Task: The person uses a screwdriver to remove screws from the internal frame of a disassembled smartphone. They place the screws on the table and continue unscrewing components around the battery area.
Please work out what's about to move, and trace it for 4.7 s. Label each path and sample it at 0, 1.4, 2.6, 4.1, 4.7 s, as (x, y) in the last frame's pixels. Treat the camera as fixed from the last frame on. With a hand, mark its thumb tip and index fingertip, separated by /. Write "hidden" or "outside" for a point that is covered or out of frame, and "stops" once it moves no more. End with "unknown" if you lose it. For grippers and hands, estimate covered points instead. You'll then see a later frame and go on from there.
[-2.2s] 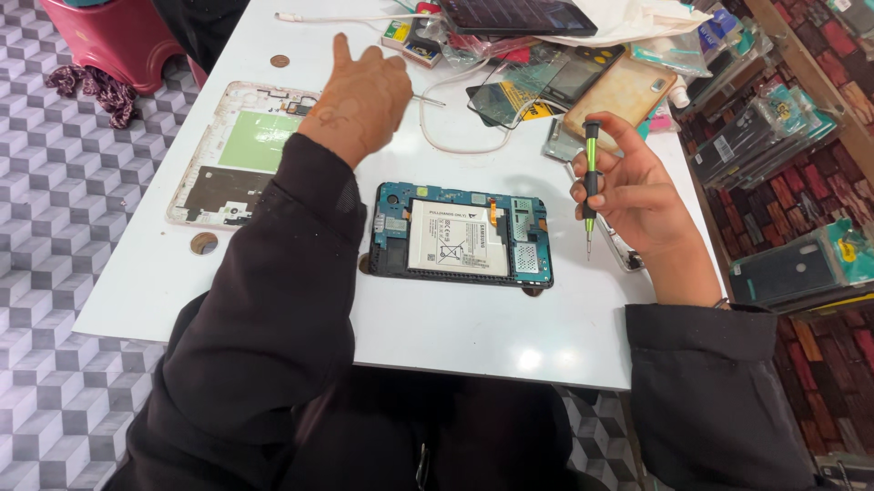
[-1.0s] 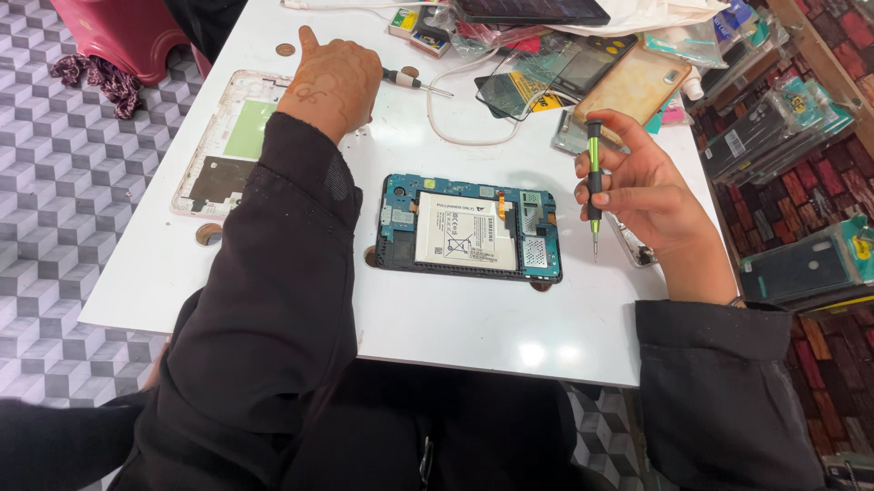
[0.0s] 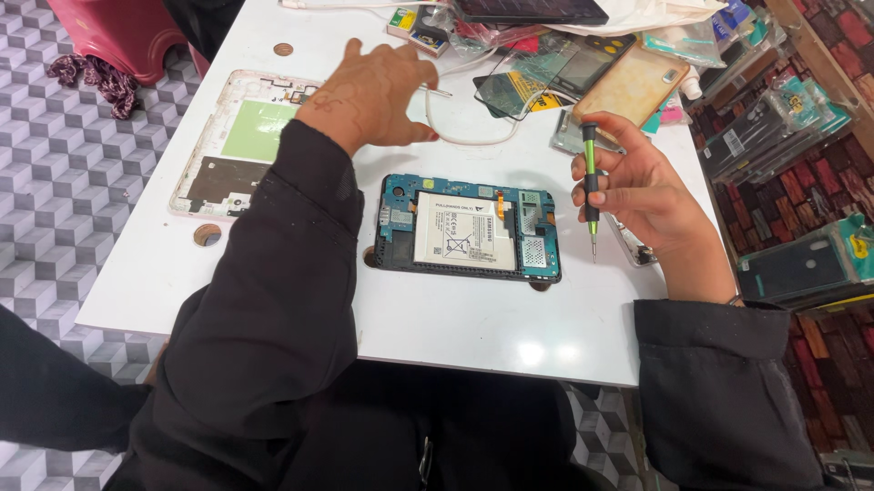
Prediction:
green and black screwdriver: (591, 181) (574, 182) (534, 27) (554, 48) (558, 58)
black tablet with lit screen: (530, 8) (530, 8) outside (543, 7) (544, 7)
left hand: (429, 140)/(432, 84) (541, 226)/(545, 211) (553, 234)/(543, 217) (550, 224)/(542, 219) (553, 219)/(543, 219)
right hand: (598, 202)/(584, 120) (561, 192)/(554, 169) (551, 28)/(545, 17) (558, 56)/(553, 17) (561, 67)/(560, 30)

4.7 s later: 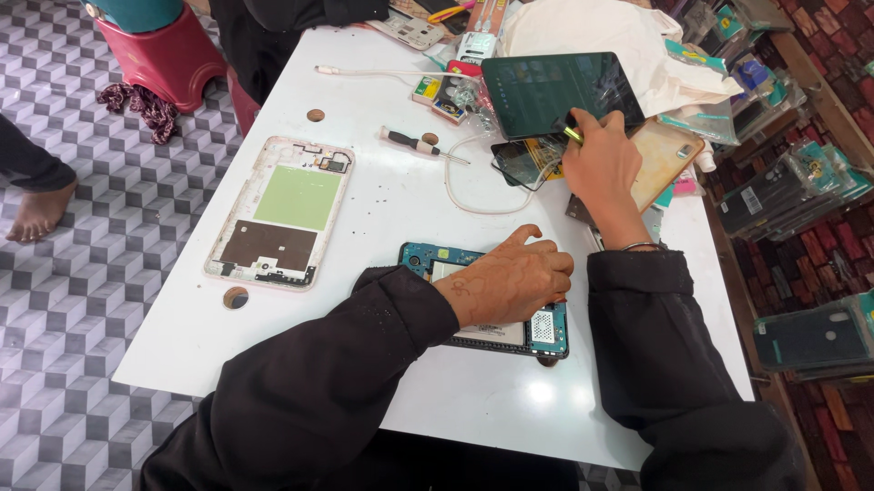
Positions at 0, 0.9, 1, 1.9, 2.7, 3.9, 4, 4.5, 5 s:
green and black screwdriver: (574, 135) (559, 142) (561, 141) (569, 136) (552, 147) (691, 224) (677, 241) (615, 279) (621, 274)
black tablet with lit screen: (561, 93) (564, 94) (566, 93) (564, 93) (573, 96) (576, 105) stops
left hand: (562, 300)/(552, 297) (554, 295)/(561, 300) (552, 293)/(557, 299) (569, 309)/(551, 302) (566, 310)/(555, 303) (565, 298)/(554, 289) (566, 299)/(556, 291) (567, 297)/(560, 293) (563, 353)/(562, 287)
right hand: (576, 144)/(576, 110) (565, 146)/(554, 114) (565, 146)/(554, 113) (574, 144)/(562, 112) (557, 147)/(544, 117) (724, 199)/(658, 212) (672, 224)/(640, 215) (572, 311)/(579, 283) (585, 299)/(588, 276)

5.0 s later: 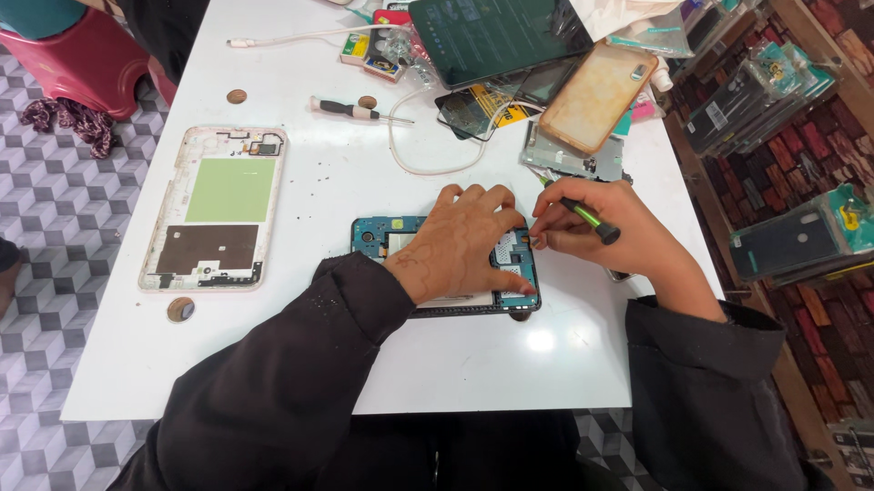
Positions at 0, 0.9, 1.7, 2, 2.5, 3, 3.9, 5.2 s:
green and black screwdriver: (575, 207) (576, 206) (578, 206) (578, 202) (540, 214) (533, 206) (531, 208) (532, 199)
left hand: (528, 298)/(519, 232) (487, 331)/(499, 213) (466, 322)/(496, 224) (468, 319)/(507, 219) (467, 251)/(498, 197) (418, 243)/(442, 182) (451, 326)/(465, 229) (451, 323)/(465, 235)
right hand: (544, 240)/(542, 216) (542, 240)/(538, 214) (545, 239)/(540, 212) (544, 233)/(540, 202) (524, 306)/(502, 202) (523, 318)/(504, 199) (526, 315)/(503, 198) (524, 315)/(511, 176)

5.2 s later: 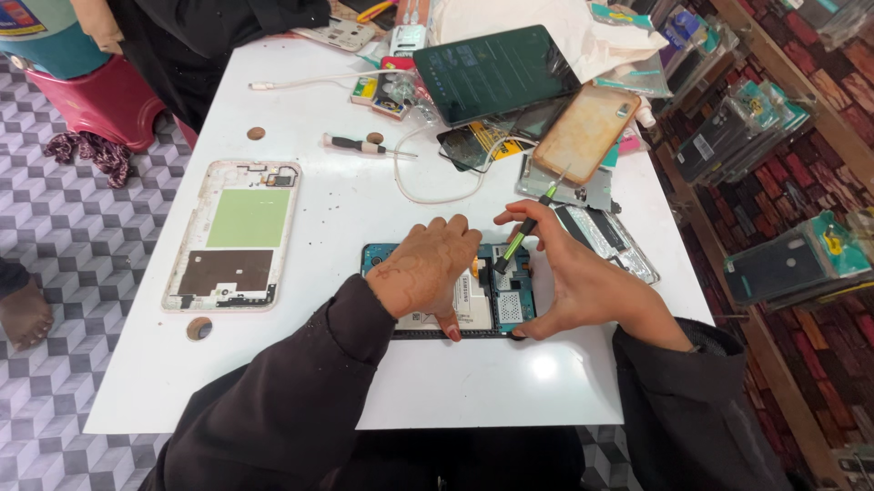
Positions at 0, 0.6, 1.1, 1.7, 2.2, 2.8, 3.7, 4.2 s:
green and black screwdriver: (527, 226) (532, 225) (517, 242) (525, 237) (530, 233) (526, 232) (562, 238) (569, 232)
blue circuit board: (511, 284) (518, 290) (517, 290) (519, 287) (523, 285) (513, 283) (512, 282) (509, 263)
left hand: (453, 345)/(465, 260) (451, 347)/(470, 259) (449, 348)/(473, 256) (444, 346)/(474, 253) (438, 340)/(459, 245) (433, 267)/(427, 244) (436, 252)/(432, 241) (425, 233)/(427, 228)
right hand: (522, 337)/(507, 206) (524, 319)/(511, 205) (521, 353)/(501, 223) (519, 342)/(504, 225) (521, 340)/(507, 223) (516, 339)/(508, 213) (532, 278)/(541, 247) (542, 256)/(551, 229)

